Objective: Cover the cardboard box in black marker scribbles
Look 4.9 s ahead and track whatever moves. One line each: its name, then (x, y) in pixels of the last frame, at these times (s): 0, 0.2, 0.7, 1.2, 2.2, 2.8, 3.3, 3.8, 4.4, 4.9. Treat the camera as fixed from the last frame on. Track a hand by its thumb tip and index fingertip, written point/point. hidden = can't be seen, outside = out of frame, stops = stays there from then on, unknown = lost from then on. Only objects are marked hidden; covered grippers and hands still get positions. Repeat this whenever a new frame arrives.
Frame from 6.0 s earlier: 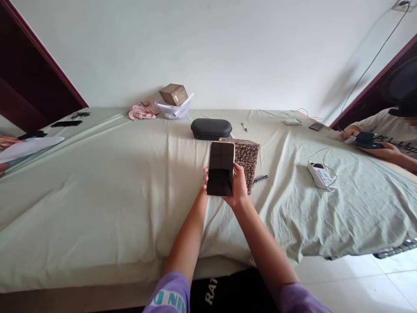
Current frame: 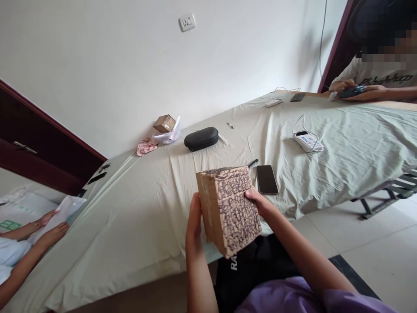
scribbled cardboard box: hidden (227, 197) (223, 189) (223, 183) (221, 172) (220, 170) (221, 171) (218, 171) stops
black marker: (253, 163) (253, 163) (253, 163) (253, 163) hidden (251, 166) (248, 153) (241, 162) (229, 178) (231, 177)

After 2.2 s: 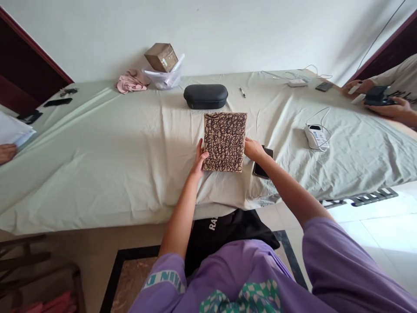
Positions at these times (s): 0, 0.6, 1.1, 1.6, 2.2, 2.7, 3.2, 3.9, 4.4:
scribbled cardboard box: (224, 142) (223, 139) (224, 140) (220, 139) (220, 136) stops
black marker: hidden (253, 146) (259, 129) (251, 137) (236, 151) (238, 149) (240, 151) (245, 143) (252, 125)
right hand: (240, 144)/(238, 145) (255, 149)/(248, 137) (259, 134)/(252, 130) unknown

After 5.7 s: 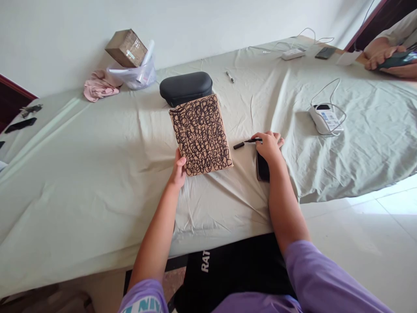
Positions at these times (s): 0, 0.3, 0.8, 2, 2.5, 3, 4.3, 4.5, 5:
scribbled cardboard box: (201, 135) (201, 135) (206, 136) (211, 139) (210, 139) stops
black marker: (255, 140) (253, 142) (248, 140) (246, 139) (245, 140) (243, 143) (242, 142) (240, 143) (244, 141)
black marker cap: (238, 145) (238, 145) (238, 145) (238, 145) (238, 154) (237, 156) (243, 159) (238, 158) (242, 158)
right hand: (258, 142)/(251, 140) (255, 143)/(248, 142) (238, 150)/(235, 144) (249, 128)/(246, 141) (244, 129)/(242, 141) (245, 130)/(241, 145) (238, 132)/(237, 137) (238, 132)/(235, 136) (244, 128)/(242, 135)

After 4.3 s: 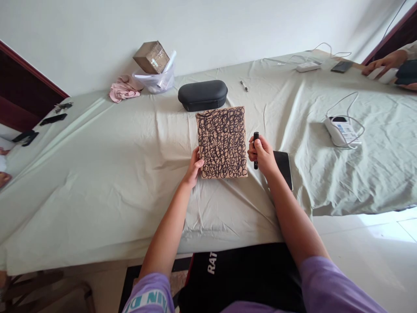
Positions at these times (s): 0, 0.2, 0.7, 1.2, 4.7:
scribbled cardboard box: (222, 143) (222, 143) (222, 143) (222, 142) (212, 141)
black marker: (256, 148) (254, 148) (258, 148) (252, 140) hidden
black smartphone: (281, 170) (281, 170) (281, 170) (281, 170) (231, 150)
right hand: (254, 138)/(251, 143) (254, 138)/(250, 142) (260, 134)/(256, 141) (248, 146)/(252, 133) (246, 142)/(226, 141)

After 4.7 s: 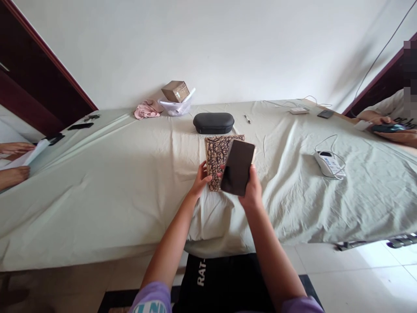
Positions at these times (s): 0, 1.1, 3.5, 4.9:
black smartphone: (238, 168) (276, 181) stops
left hand: (212, 176)/(207, 161) (209, 176)/(206, 161) (216, 182)/(192, 156) (213, 177)/(211, 156)
right hand: (251, 162)/(234, 160) (242, 189)/(246, 174) (255, 169)/(249, 161) (244, 186)/(254, 152)

